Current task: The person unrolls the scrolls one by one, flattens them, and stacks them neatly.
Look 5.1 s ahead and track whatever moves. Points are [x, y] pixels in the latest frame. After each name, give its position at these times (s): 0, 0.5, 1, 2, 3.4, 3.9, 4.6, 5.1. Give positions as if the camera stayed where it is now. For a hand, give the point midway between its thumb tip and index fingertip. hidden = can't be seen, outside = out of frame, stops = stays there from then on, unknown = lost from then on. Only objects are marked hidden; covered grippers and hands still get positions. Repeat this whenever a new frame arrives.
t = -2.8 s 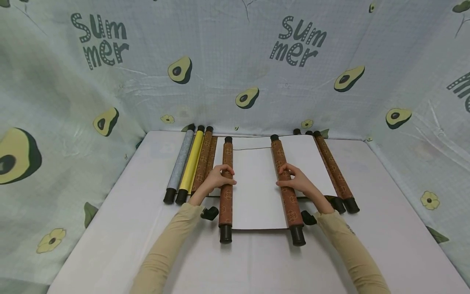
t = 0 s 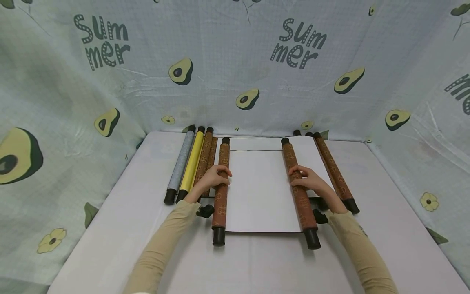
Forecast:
right hand: [287, 178] [289, 179] [289, 181] [291, 180] [299, 180] [298, 183] [302, 182] [303, 182]

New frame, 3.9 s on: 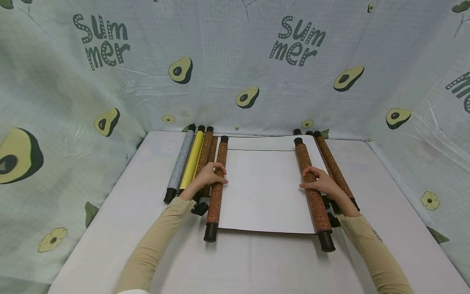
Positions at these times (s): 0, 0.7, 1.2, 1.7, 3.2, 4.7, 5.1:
left hand: [223, 178] [219, 176] [219, 177] [217, 176] [214, 174] [208, 171] [206, 170]
right hand: [298, 181] [302, 180] [303, 180] [303, 181] [313, 180] [317, 178] [318, 178]

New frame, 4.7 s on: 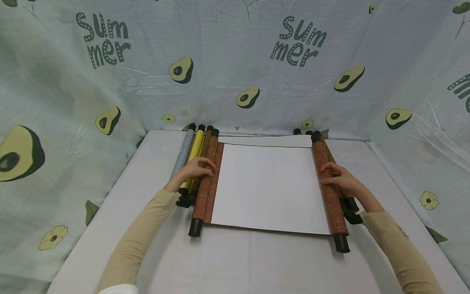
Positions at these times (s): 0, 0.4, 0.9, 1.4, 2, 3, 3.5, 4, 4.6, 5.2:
right hand: [318, 175] [319, 175] [319, 179] [321, 178] [322, 180] [330, 179] [331, 181] [330, 182] [334, 182] [335, 183]

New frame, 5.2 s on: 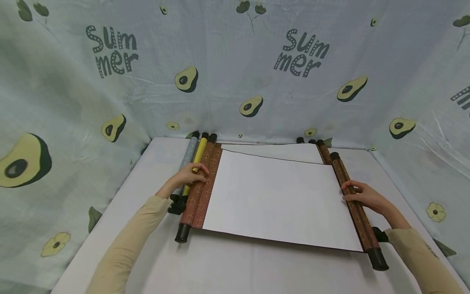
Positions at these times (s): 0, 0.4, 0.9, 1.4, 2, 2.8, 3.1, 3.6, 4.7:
reddish-brown scroll with white paper: [275, 197] [275, 197] [274, 197] [275, 196] [277, 194] [282, 188] [284, 187] [288, 186] [288, 189]
left hand: [204, 176] [201, 177] [200, 177] [200, 176] [201, 175] [206, 171] [210, 170] [213, 169] [217, 179]
right hand: [339, 193] [344, 194] [347, 194] [345, 196] [350, 194] [351, 187] [353, 184] [356, 182] [353, 189]

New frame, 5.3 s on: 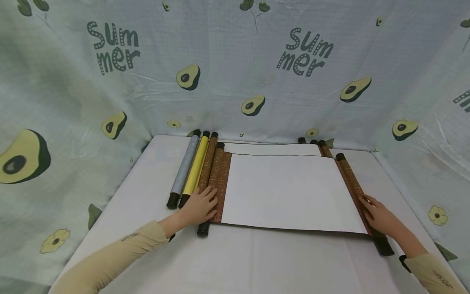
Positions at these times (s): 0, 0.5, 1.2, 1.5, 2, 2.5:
reddish-brown scroll with white paper: [289, 190] [289, 191] [288, 189] [287, 184] [285, 177] [284, 173]
left hand: [214, 205] [210, 225] [210, 224] [211, 218] [212, 210] [212, 204]
right hand: [359, 206] [367, 227] [369, 234] [365, 227] [360, 218] [357, 213]

